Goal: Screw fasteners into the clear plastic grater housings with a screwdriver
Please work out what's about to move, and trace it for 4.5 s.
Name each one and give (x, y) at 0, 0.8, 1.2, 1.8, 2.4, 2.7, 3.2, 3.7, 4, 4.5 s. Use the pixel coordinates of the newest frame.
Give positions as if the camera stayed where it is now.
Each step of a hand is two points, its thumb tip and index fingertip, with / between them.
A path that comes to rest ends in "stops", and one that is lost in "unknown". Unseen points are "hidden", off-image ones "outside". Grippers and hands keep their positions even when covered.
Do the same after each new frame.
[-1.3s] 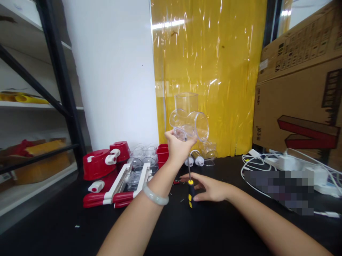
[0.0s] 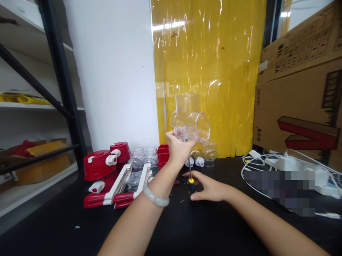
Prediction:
right hand: (191, 203)/(183, 177) (191, 202)/(183, 177) (192, 202)/(181, 178) (193, 204)/(183, 178) (197, 205)/(183, 181) (197, 208)/(183, 184) (196, 206)/(183, 187) (193, 204)/(183, 187) (195, 204)/(182, 186) (194, 207)/(184, 185)

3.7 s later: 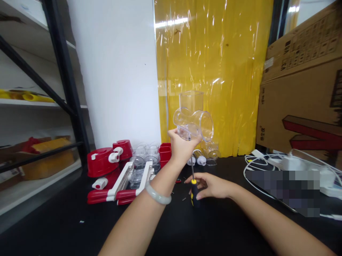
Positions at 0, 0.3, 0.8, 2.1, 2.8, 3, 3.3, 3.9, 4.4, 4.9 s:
clear plastic grater housing: (192, 117) (192, 118) (192, 117) (191, 118) (168, 138) (161, 143) (173, 146) (159, 148) (160, 153) (176, 149)
black and yellow screwdriver: (193, 180) (194, 179) (195, 180) (194, 180) (212, 147) (199, 145) (193, 147) (196, 154) (194, 157) (200, 154)
right hand: (195, 202)/(185, 185) (197, 202)/(184, 184) (196, 205)/(185, 183) (194, 205)/(188, 194) (201, 156)/(201, 159) (186, 157)/(183, 149) (183, 156)/(177, 150) (182, 167)/(178, 157) (182, 166)/(179, 157) (183, 164)/(183, 155)

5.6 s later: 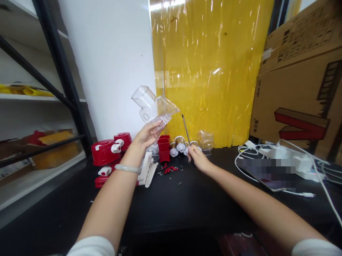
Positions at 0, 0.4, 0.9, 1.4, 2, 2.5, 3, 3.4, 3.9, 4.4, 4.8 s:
clear plastic grater housing: (154, 109) (162, 111) (169, 113) (170, 114) (170, 114) (172, 113) stops
black and yellow screwdriver: (189, 141) (184, 160) (184, 161) (184, 161) (183, 161) (184, 161) (183, 161) (184, 163) (185, 164) stops
left hand: (162, 124)/(163, 119) (166, 123)/(167, 118) (173, 127)/(174, 121) (174, 129)/(175, 123) (174, 130)/(174, 123) (176, 129)/(176, 122) (177, 131)/(177, 123) stops
right hand: (187, 147)/(190, 156) (182, 167)/(184, 167) (181, 169)/(183, 169) (181, 168)/(183, 169) (179, 168)/(182, 168) (179, 167)/(182, 168) (178, 169)/(182, 169) (182, 176)/(179, 163) (184, 182)/(180, 161) (186, 180)/(179, 162) (188, 183)/(179, 161)

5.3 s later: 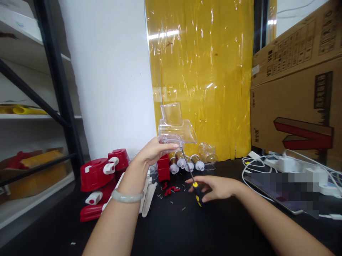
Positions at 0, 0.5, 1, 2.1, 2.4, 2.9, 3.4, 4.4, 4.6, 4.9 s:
black and yellow screwdriver: (194, 181) (190, 185) (186, 186) (185, 187) (185, 187) (184, 188) (185, 188) (186, 189) stops
right hand: (200, 206)/(185, 184) (191, 214)/(186, 198) (187, 211)/(179, 198) (185, 206)/(178, 179) (185, 210)/(179, 179) (185, 202)/(178, 180) (183, 214)/(176, 180) (183, 215)/(175, 184) (186, 216)/(176, 186) (184, 219)/(176, 189)

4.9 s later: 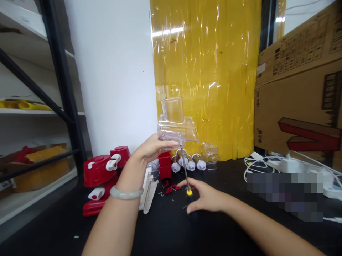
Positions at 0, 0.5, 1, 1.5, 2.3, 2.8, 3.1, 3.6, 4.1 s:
clear plastic grater housing: (176, 124) (176, 124) (177, 124) (174, 121) (138, 137) (143, 151) stops
black and yellow screwdriver: (189, 188) (189, 188) (189, 188) (188, 185) (192, 158) (196, 159) stops
left hand: (179, 144)/(181, 135) (179, 145)/(180, 135) (180, 144)/(180, 135) (178, 141)/(179, 132) (156, 150)/(148, 138) (159, 158)/(153, 150) stops
right hand: (185, 217)/(178, 187) (185, 216)/(177, 191) (190, 216)/(180, 203) (187, 211)/(184, 202) (203, 162)/(202, 161) (216, 151)/(211, 160) (209, 158)/(211, 160) stops

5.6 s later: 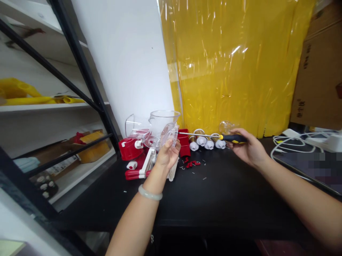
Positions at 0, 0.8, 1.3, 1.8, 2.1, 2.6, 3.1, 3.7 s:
left hand: (175, 138)/(170, 131) (178, 144)/(171, 127) stops
right hand: (238, 130)/(235, 134) (245, 125)/(236, 137) (237, 135)/(239, 133) (234, 130)/(236, 134) (239, 136)/(237, 130) (239, 136)/(237, 133) (236, 134)/(237, 133) (234, 134)/(237, 132)

